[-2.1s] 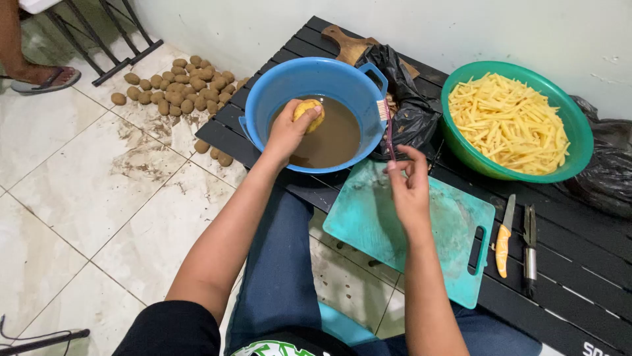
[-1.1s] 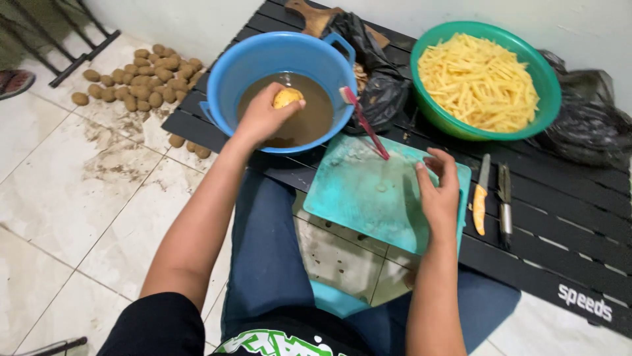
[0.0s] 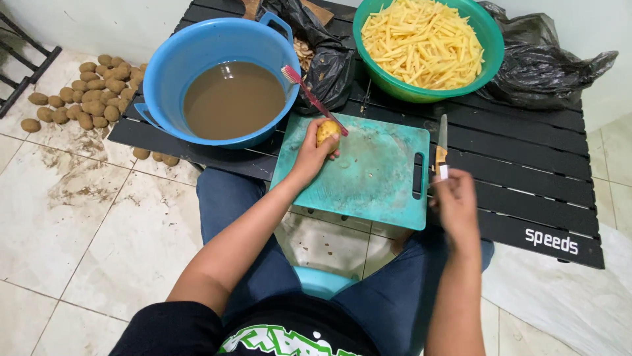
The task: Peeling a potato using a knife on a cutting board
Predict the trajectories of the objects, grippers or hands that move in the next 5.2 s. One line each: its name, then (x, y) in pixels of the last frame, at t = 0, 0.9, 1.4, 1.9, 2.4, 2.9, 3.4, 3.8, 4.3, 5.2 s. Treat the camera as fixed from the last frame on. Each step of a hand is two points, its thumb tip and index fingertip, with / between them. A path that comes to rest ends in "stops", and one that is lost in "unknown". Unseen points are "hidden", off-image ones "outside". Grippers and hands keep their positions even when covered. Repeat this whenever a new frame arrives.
yellow potato: (328, 133) (348, 150) (344, 145) (347, 150) (348, 146) (349, 163) (345, 156) (347, 161) (353, 159) (354, 165)
wide-bladed metal peeler knife: (440, 173) (386, 152) (377, 150) (352, 169) (346, 173) (366, 163) (356, 176) (362, 172) (375, 161) (369, 162)
left hand: (334, 136)/(328, 120) (352, 148)/(350, 135) (339, 139)/(345, 130) (339, 130)/(354, 149) (332, 132)/(351, 145) (343, 144)/(350, 149) (335, 141)/(345, 145) (338, 142)/(350, 144) (340, 144)/(355, 145) (346, 147)/(359, 150)
right hand: (438, 179)/(443, 173) (385, 180)/(396, 171) (383, 180)/(386, 173) (361, 191)/(366, 185) (350, 193)/(358, 190) (369, 183)/(374, 179) (366, 197)/(372, 192) (371, 193)/(375, 189) (383, 182)/(385, 179) (379, 180)/(380, 178)

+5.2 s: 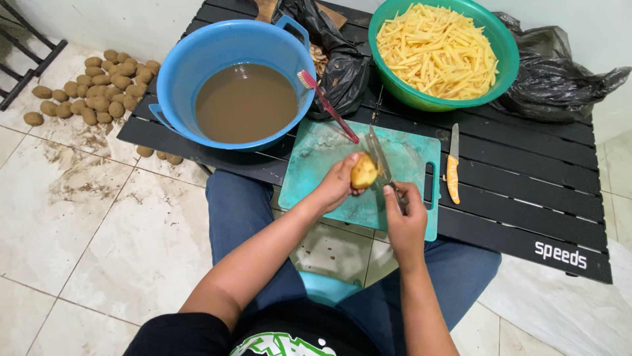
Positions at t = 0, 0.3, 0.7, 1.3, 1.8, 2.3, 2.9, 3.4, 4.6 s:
yellow potato: (363, 171) (362, 167) (357, 172) (357, 168) (359, 173) (358, 166) (370, 173) (347, 157) (357, 168)
wide-bladed metal peeler knife: (383, 170) (386, 174) (380, 185) (378, 185) (379, 183) (383, 182) (399, 176) (370, 191) (373, 169)
left hand: (357, 154)/(369, 157) (355, 153)/(367, 150) (352, 153)/(364, 155) (347, 151)/(361, 150) (350, 153)/(362, 150) (346, 150)/(362, 150) (360, 158)/(373, 157) (340, 143)/(357, 144) (353, 147)/(364, 164)
right hand: (390, 188)/(392, 186) (393, 193)/(396, 191) (384, 203)/(391, 200) (384, 203)/(391, 199) (385, 201)/(391, 197) (388, 201)/(393, 197) (403, 196)/(409, 192) (378, 211)/(380, 208) (377, 188)/(382, 185)

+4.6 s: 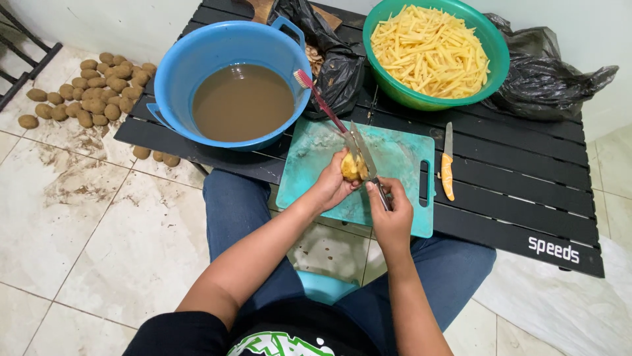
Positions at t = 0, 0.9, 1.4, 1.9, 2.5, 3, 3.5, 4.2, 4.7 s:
yellow potato: (353, 166) (360, 171) (353, 156) (351, 158) (346, 158) (347, 148) (347, 167) (348, 162) (352, 165)
wide-bladed metal peeler knife: (368, 166) (375, 156) (393, 159) (400, 166) (369, 170) (358, 176) (366, 170) (364, 180) (380, 173)
left hand: (348, 145)/(359, 162) (356, 152)/(367, 170) (345, 145)/(355, 145) (343, 148)/(348, 144) (340, 146)/(342, 146) (335, 146)/(336, 151) (343, 155)/(344, 153) (339, 149)/(348, 150) (342, 153)/(352, 153)
right hand: (372, 185)/(377, 181) (381, 174)/(383, 173) (399, 188)/(404, 172) (411, 198)/(412, 178) (378, 187)/(381, 182) (363, 192)/(370, 190) (368, 187)/(375, 185) (372, 196)/(377, 195) (382, 190)/(387, 187)

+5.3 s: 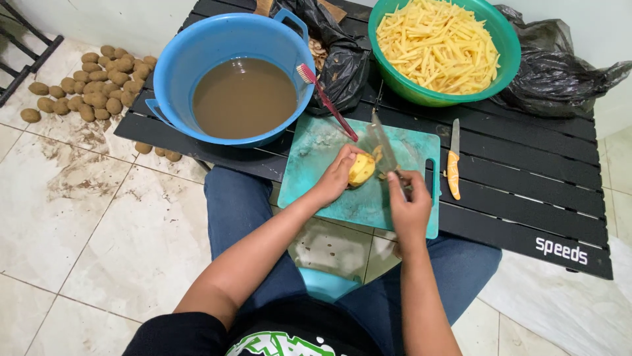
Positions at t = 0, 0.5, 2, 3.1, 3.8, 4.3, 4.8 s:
wide-bladed metal peeler knife: (388, 158) (369, 180) (380, 177) (382, 180) (400, 172) (395, 170) (406, 166)
left hand: (352, 155)/(364, 156) (343, 147)/(352, 149) (351, 154)/(362, 144) (353, 157)/(363, 154) stops
right hand: (392, 176)/(396, 177) (373, 197)/(378, 197) (385, 195)/(391, 191) (389, 197)/(394, 195) (407, 190)/(409, 192) (404, 192)/(405, 193) (410, 185)/(411, 189)

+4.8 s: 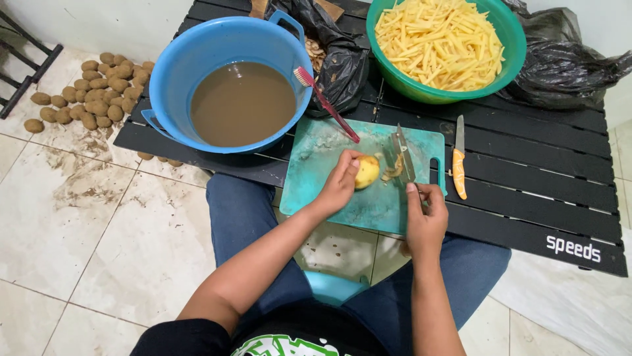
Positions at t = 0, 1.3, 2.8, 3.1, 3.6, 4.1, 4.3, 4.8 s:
yellow potato: (366, 171) (352, 157) (357, 157) (355, 157) (354, 156) (364, 164) (358, 168) (360, 168)
wide-bladed metal peeler knife: (408, 166) (386, 162) (370, 170) (369, 163) (380, 173) (400, 156) (382, 186) (384, 179)
left hand: (356, 161)/(365, 158) (337, 145)/(350, 147) (343, 142)/(354, 135) (343, 140)/(352, 134) (344, 142)/(359, 138) (355, 148)/(371, 144) (352, 151)/(363, 146) (355, 153)/(363, 147)
right hand: (413, 186)/(414, 189) (394, 184)/(397, 183) (377, 187)/(382, 185) (374, 180)/(381, 179) (387, 193)/(391, 192) (407, 178)/(409, 180) (391, 206)/(397, 202) (390, 201)/(397, 198)

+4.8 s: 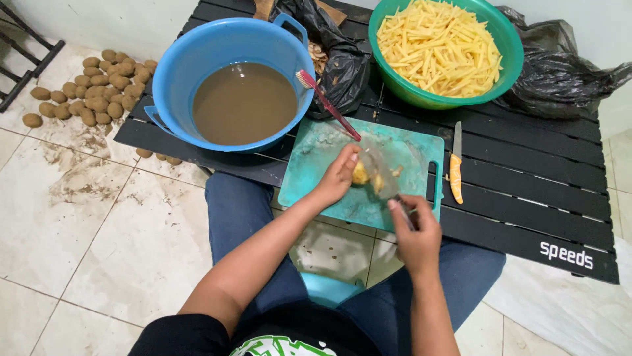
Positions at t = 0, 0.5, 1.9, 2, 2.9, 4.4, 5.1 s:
yellow potato: (361, 171) (372, 176) (363, 170) (365, 169) (367, 167) (354, 158) (356, 165)
wide-bladed metal peeler knife: (385, 183) (404, 167) (384, 189) (387, 184) (404, 175) (370, 184) (378, 190)
left hand: (357, 157)/(365, 151) (367, 166)/(372, 166) (356, 157)/(366, 152) (361, 159)/(369, 152) (356, 154)/(370, 152) (344, 144)/(353, 147) (351, 148)/(363, 149)
right hand: (391, 205)/(397, 202) (409, 190)/(413, 191) (389, 207)/(394, 205) (392, 203)/(395, 203) (410, 198)/(413, 197) (376, 200)/(382, 199) (386, 208)/(387, 205)

